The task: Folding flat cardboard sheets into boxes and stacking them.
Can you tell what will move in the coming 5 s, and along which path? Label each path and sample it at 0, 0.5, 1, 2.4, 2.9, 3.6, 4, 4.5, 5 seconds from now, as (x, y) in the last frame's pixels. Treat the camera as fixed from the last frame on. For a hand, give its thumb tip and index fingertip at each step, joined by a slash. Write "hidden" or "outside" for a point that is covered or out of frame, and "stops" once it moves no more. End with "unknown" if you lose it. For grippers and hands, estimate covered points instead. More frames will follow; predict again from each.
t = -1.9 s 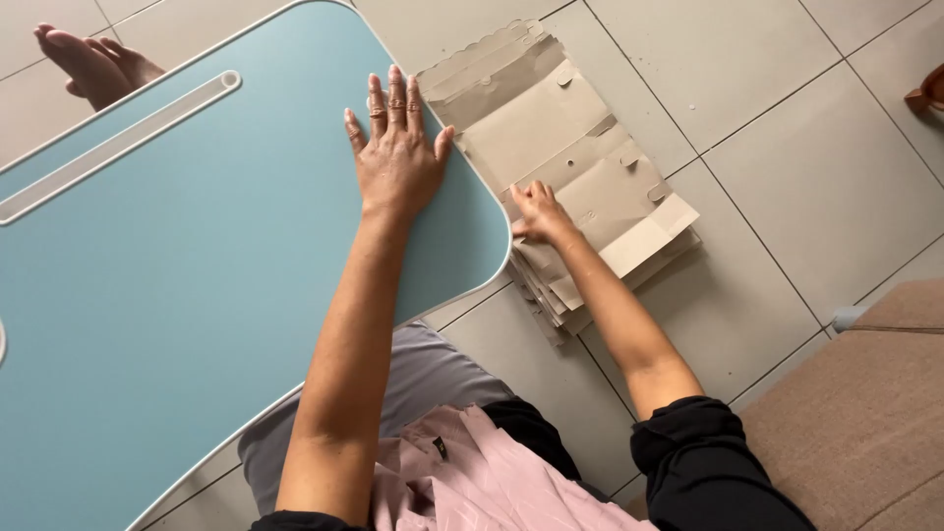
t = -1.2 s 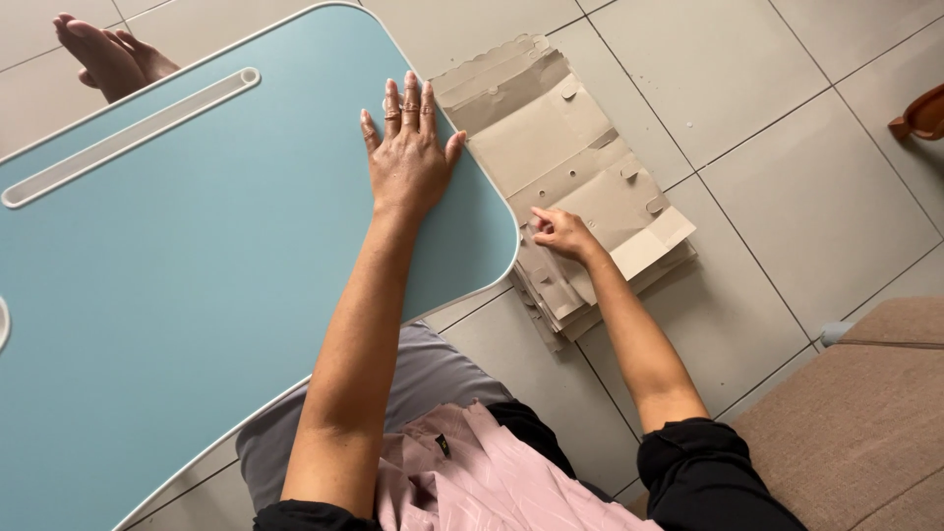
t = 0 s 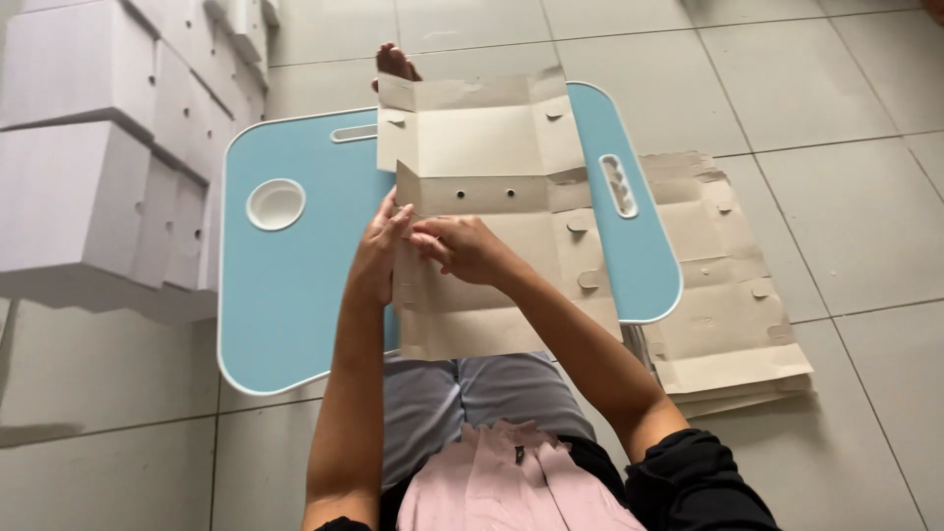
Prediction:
white and brown cardboard box blank: (490, 209) (438, 209) (433, 204) (446, 207) (446, 225) (444, 197) (457, 192) stops
left hand: (399, 209)/(395, 186) (429, 383)/(420, 315) (388, 326)/(386, 304) (466, 354)/(460, 287) (378, 364)/(385, 319) (358, 215)/(319, 163) (477, 235)/(471, 199) (478, 237)/(468, 200) (406, 182)/(387, 169)
right hand: (419, 238)/(410, 232) (522, 346)/(509, 296) (547, 293)/(536, 288) (454, 371)/(465, 287) (559, 328)/(550, 294) (532, 163)/(534, 158) (476, 199)/(468, 174) (464, 120)/(470, 97) (470, 110)/(478, 110)

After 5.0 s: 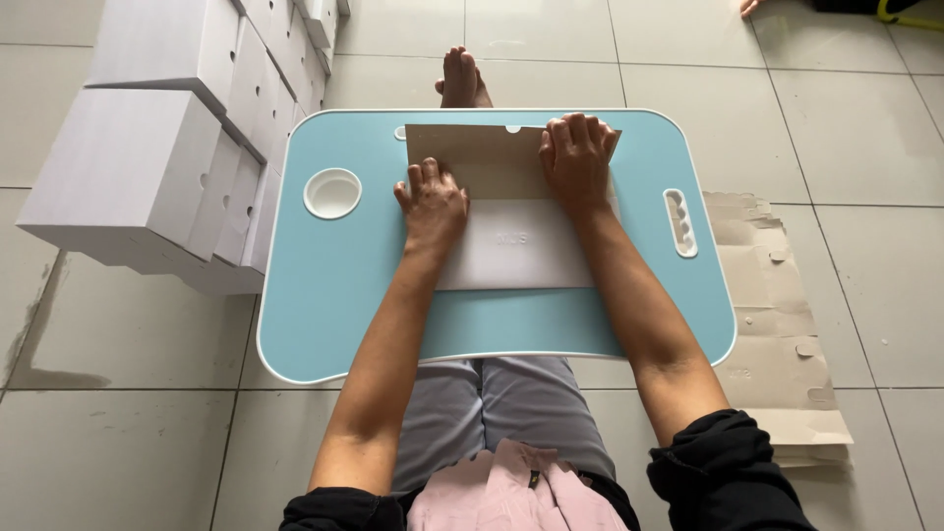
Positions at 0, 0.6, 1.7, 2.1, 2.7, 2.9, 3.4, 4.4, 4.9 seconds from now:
left hand: (462, 193)/(445, 178) (494, 195)/(488, 168) (540, 206)/(542, 170) (453, 190)/(443, 156) (477, 199)/(469, 159) (487, 194)/(481, 159) (461, 184)/(444, 152) (523, 243)/(513, 204) (480, 215)/(462, 181)
right hand: (543, 133)/(550, 132) (525, 179)/(532, 179) (557, 183)/(567, 154) (525, 183)/(549, 157) (540, 187)/(568, 164) (499, 191)/(512, 162) (545, 183)/(575, 156) (521, 206)/(532, 172) (518, 193)/(536, 182)

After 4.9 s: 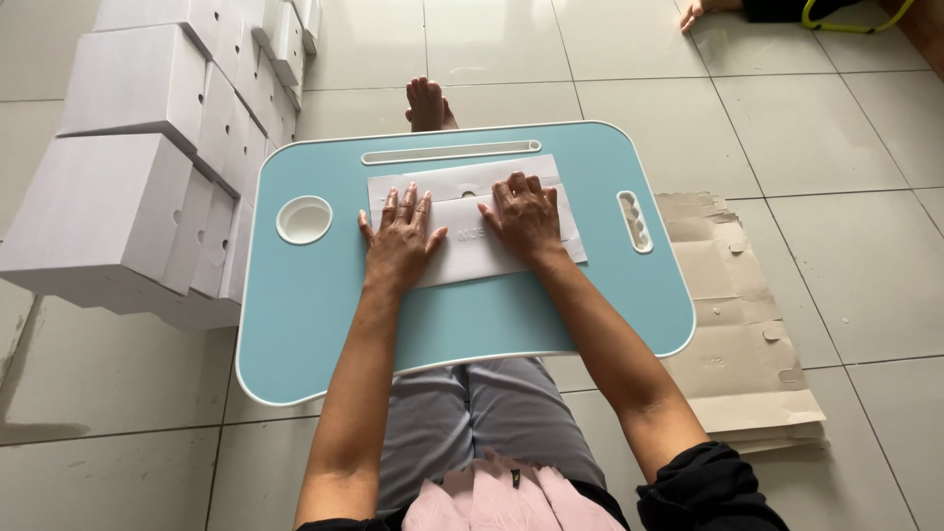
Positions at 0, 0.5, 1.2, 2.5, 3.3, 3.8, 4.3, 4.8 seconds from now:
white and brown cardboard box blank: (475, 221) (486, 223) (484, 257) (474, 252) (480, 266) (469, 254) (473, 240) (479, 239)
left hand: (447, 227)/(429, 197) (461, 228)/(440, 179) (456, 360)/(456, 338) (395, 356)/(391, 337) (417, 352)/(422, 341) (442, 371)/(461, 353) (492, 391)/(521, 336) (494, 391)/(528, 336)
right hand: (481, 204)/(498, 193) (489, 201)/(516, 203) (476, 372)/(480, 333) (585, 336)/(592, 289) (597, 330)/(606, 313) (540, 358)/(547, 327) (534, 360)/(523, 351) (582, 242)/(572, 206)

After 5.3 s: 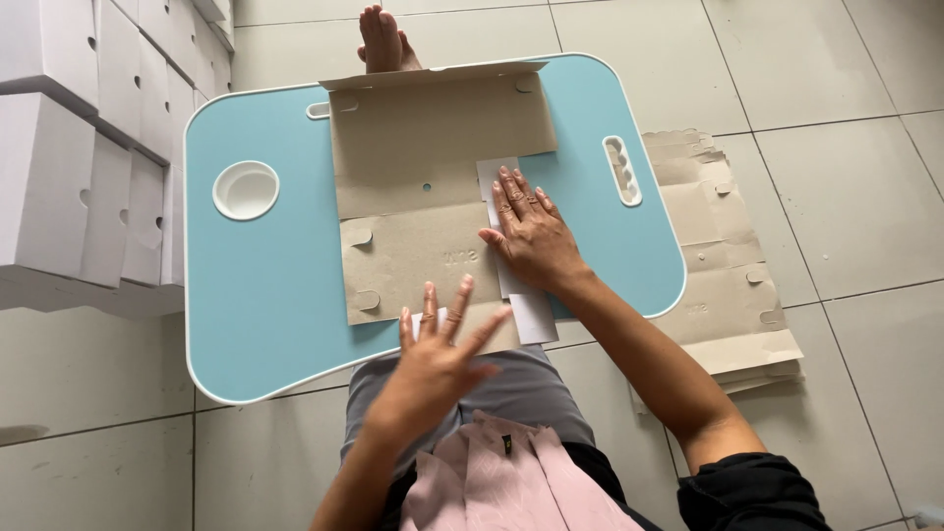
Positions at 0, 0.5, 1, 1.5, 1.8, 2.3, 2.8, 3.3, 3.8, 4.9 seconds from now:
white and brown cardboard box blank: (445, 207) (443, 214) (453, 206) (460, 209) (452, 208) (461, 215) (464, 214) (460, 207) stops
left hand: (490, 374)/(508, 314) (336, 259)/(337, 217) (471, 240)/(462, 197) (507, 246)/(506, 204) (508, 252)/(503, 204) (332, 140)/(323, 123) (400, 144)/(403, 138) (414, 137)/(378, 45) (359, 84)/(338, 64) (447, 380)/(401, 333)
right hand: (479, 235)/(496, 187) (482, 235)/(496, 187) (483, 233)/(496, 185) (550, 103)/(545, 88) (518, 81)/(505, 61) (485, 116)/(486, 92) (488, 111)/(487, 92) (465, 105)/(499, 36) (508, 69)/(503, 50) (526, 365)/(557, 296)

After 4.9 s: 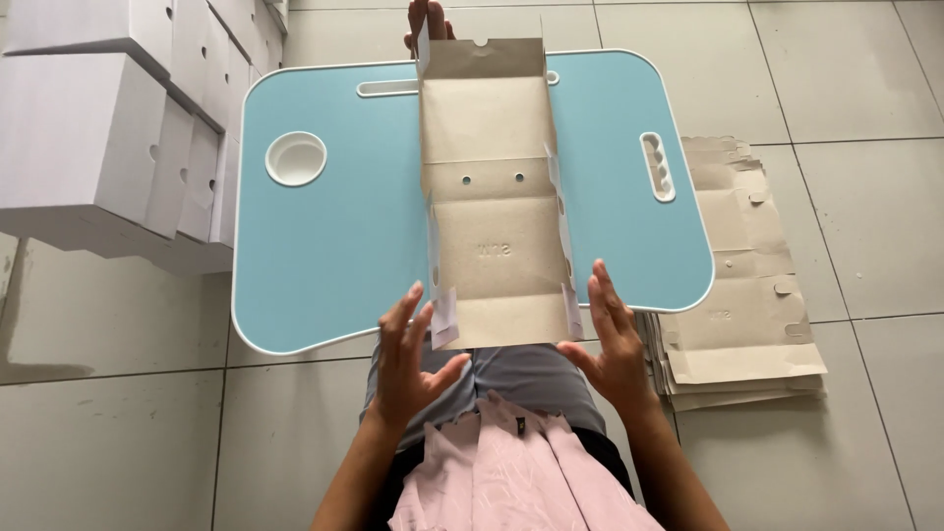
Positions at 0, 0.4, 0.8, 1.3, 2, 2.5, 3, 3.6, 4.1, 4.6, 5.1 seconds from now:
white and brown cardboard box blank: (494, 192) (493, 189) (488, 195) (492, 192) (487, 188) (485, 189) (487, 188) (496, 184) (502, 189) (519, 187) (528, 189)
left hand: (472, 354)/(432, 303) (452, 325)/(451, 318) (425, 294)/(427, 273) (477, 291)/(482, 265) (567, 308)/(564, 281) (562, 306)/(561, 283) (564, 310)/(558, 280) (526, 280)/(527, 259) (434, 283)/(427, 239) (481, 299)/(474, 265) (495, 304)/(473, 258)
right hand: (551, 346)/(586, 280) (565, 324)/(557, 308) (575, 280)/(570, 281) (574, 278)/(575, 271) (587, 290)/(578, 271) (576, 286)/(569, 270) (577, 284)/(582, 261) (591, 269)/(580, 262) (533, 307)/(530, 286) (496, 312)/(498, 282) (511, 318)/(506, 288)

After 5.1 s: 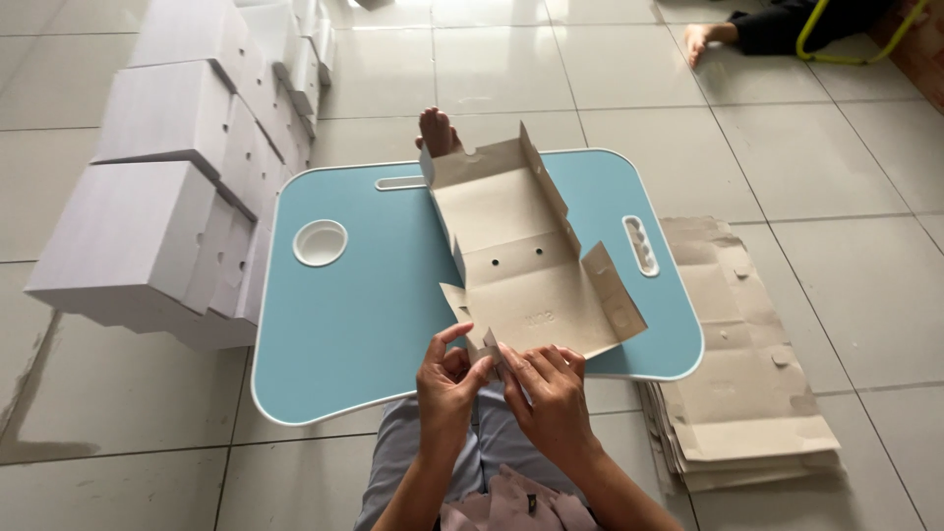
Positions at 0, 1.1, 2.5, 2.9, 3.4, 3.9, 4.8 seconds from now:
white and brown cardboard box blank: (519, 261) (494, 259) (475, 238) (475, 239) (479, 245) (496, 249) (514, 254)
left hand: (492, 365)/(471, 323) (431, 343)/(434, 328) (514, 252)/(526, 245) (514, 259)/(528, 247) (533, 275)/(541, 266) (417, 261)/(420, 241) (453, 284)/(437, 262)
right hand: (507, 377)/(501, 349) (605, 282)/(601, 274) (561, 250)/(552, 256) (552, 252)/(549, 261) (546, 250)/(549, 250) (568, 248)/(566, 235) (480, 289)/(472, 271)

